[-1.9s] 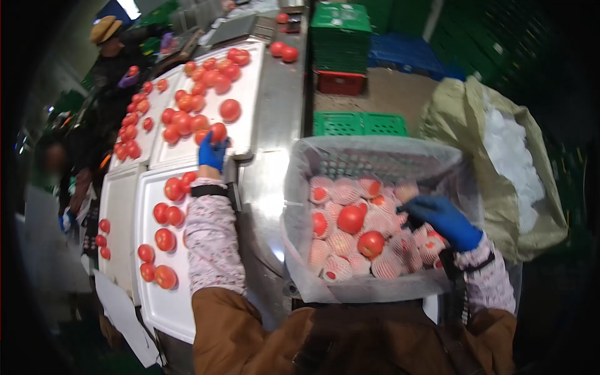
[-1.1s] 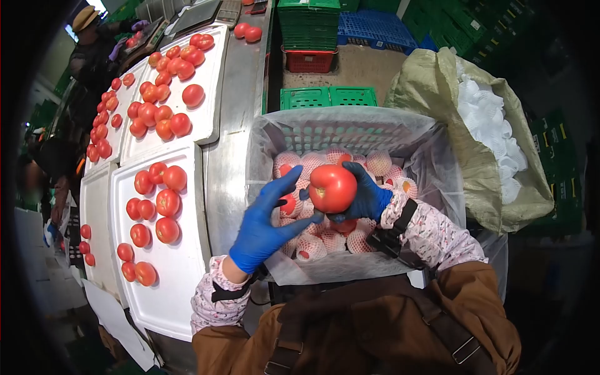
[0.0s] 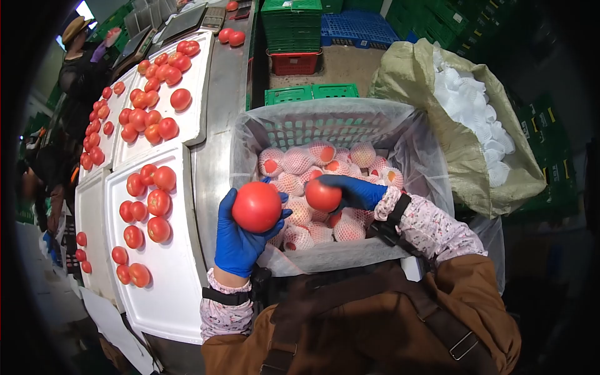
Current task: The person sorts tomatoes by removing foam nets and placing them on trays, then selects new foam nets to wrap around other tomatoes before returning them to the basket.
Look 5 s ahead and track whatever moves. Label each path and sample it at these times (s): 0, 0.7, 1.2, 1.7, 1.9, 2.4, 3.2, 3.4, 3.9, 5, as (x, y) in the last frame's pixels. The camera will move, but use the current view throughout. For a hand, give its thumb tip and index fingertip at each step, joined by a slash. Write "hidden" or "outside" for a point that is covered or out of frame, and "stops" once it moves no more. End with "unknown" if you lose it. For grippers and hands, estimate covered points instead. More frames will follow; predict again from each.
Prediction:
red tomato: (257, 206) (253, 197) (176, 133) (188, 93) (185, 114) stops
red tomato: (323, 193) (333, 170) (363, 160) (496, 232) (493, 270) hidden hidden hidden hidden hidden
red tomato: hidden hidden hidden hidden hidden (374, 208) (364, 209) (367, 201) (374, 169) (374, 169)
bunch of white foam nets: hidden hidden hidden hidden hidden hidden hidden (329, 179) (329, 178) (301, 161)
left hand: (229, 191)/(266, 183) (222, 185)/(264, 183) (154, 127)/(176, 126) (188, 97)/(201, 89) (282, 158)/(288, 146) (326, 216)/(325, 198) (328, 189)/(335, 180) (321, 174)/(326, 165) (329, 172)/(331, 155) (309, 158)/(298, 139)
right hand: (325, 186)/(311, 188) (343, 148)/(302, 181) (388, 150)/(344, 152) (483, 225)/(496, 227) (485, 258)/(492, 262) (478, 198)/(476, 183) (371, 196)/(368, 191) (369, 184)/(367, 184) (321, 192)/(318, 177) (356, 180)/(358, 170)

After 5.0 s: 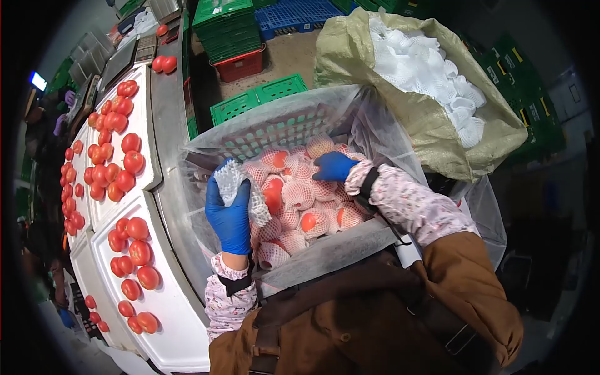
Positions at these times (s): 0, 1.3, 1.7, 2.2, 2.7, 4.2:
red tomato: hidden (314, 192) (306, 206) (293, 227) stops
red tomato: hidden hidden hidden (295, 192) (299, 201) (259, 215)
bunch of white foam nets: (239, 189) (249, 239) (271, 234) (250, 259) (254, 255) (238, 349)
left hand: (246, 184)/(230, 167) (252, 233)/(234, 214) (277, 237)/(248, 203) (245, 253)/(232, 232) (253, 249)/(239, 229) (238, 353)/(219, 338)
right hand: (316, 179)/(316, 167) (316, 172)/(314, 174) (280, 212)/(269, 202) (295, 208)/(295, 187) (304, 226)/(300, 224) (275, 238)/(252, 227)

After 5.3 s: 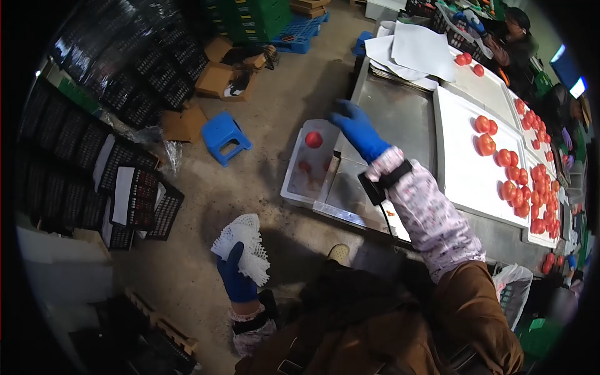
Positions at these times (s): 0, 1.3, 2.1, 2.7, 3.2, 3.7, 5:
red tomato: (313, 140) (284, 149) (284, 149) hidden hidden hidden hidden
bunch of white foam nets: (242, 246) (234, 231) (256, 215) (313, 202) (525, 267) (530, 283) (508, 331)
left hand: (242, 247)/(234, 233) (229, 229)/(228, 219) (251, 215)/(249, 204) (306, 200)/(308, 186) (530, 266)/(530, 250) (536, 277)/(536, 274) (501, 338)/(511, 332)
right hand: (332, 116)/(340, 105) (418, 225)/(419, 223) (419, 227)/(422, 223) (435, 236)/(439, 229) (501, 320)/(503, 315) (490, 345)/(489, 344) (502, 339)/(505, 334)

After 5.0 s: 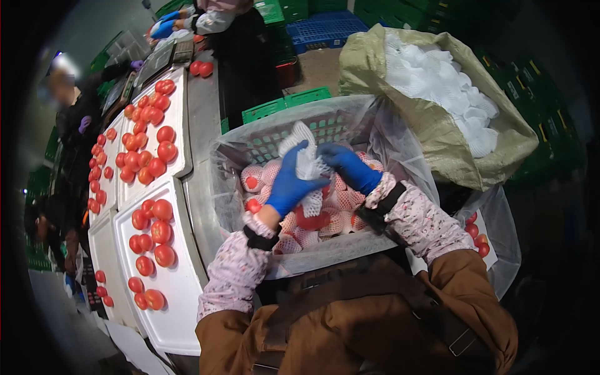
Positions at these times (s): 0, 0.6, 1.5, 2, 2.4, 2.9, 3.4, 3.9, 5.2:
red tomato: (350, 170) (350, 170) (350, 170) (350, 170) (350, 170) (350, 170) (345, 169) (273, 170) (294, 204)
red tomato: (290, 197) (290, 197) (290, 197) (290, 197) (290, 197) (290, 197) (290, 197) hidden (314, 165)
red tomato: hidden (308, 166) (444, 193) (503, 232) (511, 223) hidden hidden hidden hidden
bunch of white foam nets: (306, 164) (294, 182) (407, 202) (429, 190) (448, 165) (476, 85) hidden hidden hidden
left hand: (321, 175)/(304, 147) (301, 170)/(310, 166) (406, 183)/(423, 176) (422, 170)/(423, 168) (447, 177)/(442, 158) (302, 169)/(309, 160) (264, 167)/(273, 162) (252, 160)/(275, 155) (278, 169)/(307, 172)
right hand: (322, 163)/(312, 157) (315, 179)/(314, 152) (436, 197)/(418, 172) (494, 222)/(508, 220) (434, 180)/(446, 147) (479, 87)/(486, 71) (345, 178)/(344, 165) (306, 150)/(303, 173) (315, 174)/(297, 116)

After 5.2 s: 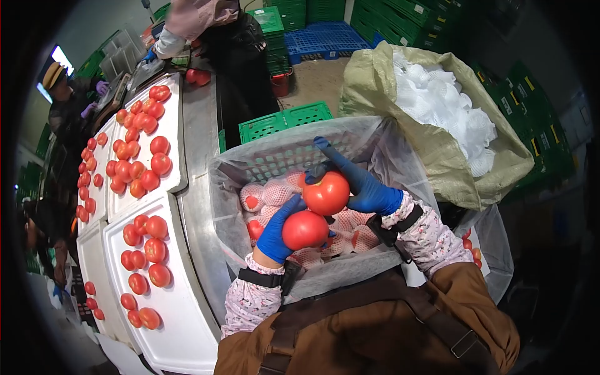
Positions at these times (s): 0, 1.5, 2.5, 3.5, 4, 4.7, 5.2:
red tomato: (312, 240) (312, 240) (264, 235) (174, 240) (128, 210) hidden hidden
tomato in foam net: hidden hidden hidden (293, 190) (298, 204) (302, 205) (305, 206)
left hand: (289, 196)/(318, 197) (120, 190)/(134, 171) (273, 258)/(245, 222) (147, 248)/(157, 237) (118, 212)/(120, 216) (268, 200)/(292, 192) (270, 192)/(283, 187)
right hand: (331, 204)/(317, 144) (305, 160)/(305, 158) (293, 192)/(292, 183) (298, 173)/(295, 169) (308, 191)/(304, 187) (323, 218)/(315, 184) (313, 203)/(312, 200)

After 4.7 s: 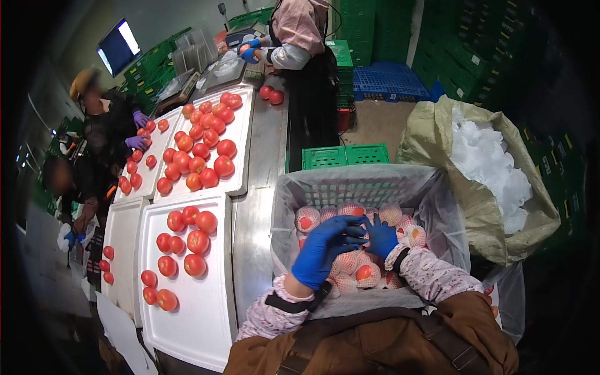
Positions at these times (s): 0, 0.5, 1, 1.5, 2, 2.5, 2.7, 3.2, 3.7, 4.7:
tomato in foam net: (351, 236) (354, 237) (351, 263) (340, 234) hidden hidden hidden hidden hidden hidden
red tomato: (351, 214) (351, 214) (351, 214) (350, 215) (363, 224) (362, 213) stops
orange-red tomato: hidden hidden hidden hidden hidden hidden (365, 225) (356, 250) (354, 244) (365, 228)
bunch of white foam nets: hidden hidden hidden hidden (360, 237) (351, 232) (381, 204) (371, 225) (364, 215) (334, 217)
left hand: (340, 222)/(358, 219) (333, 216)/(344, 215) (357, 249)/(358, 233) (328, 225)/(332, 218) (347, 240)/(349, 220) (349, 228)/(352, 226) (334, 212)/(333, 203) (362, 236)/(358, 215) (355, 229)/(354, 209) (338, 221)/(336, 211)
right hand: (366, 251)/(366, 219) (362, 235)/(361, 233) (361, 237)/(353, 237) (358, 203)/(359, 199) (354, 236)/(350, 242) (344, 241)/(346, 220) (376, 216)/(374, 208) (366, 227)/(360, 223) (363, 218)/(363, 209) (389, 198)/(389, 201)

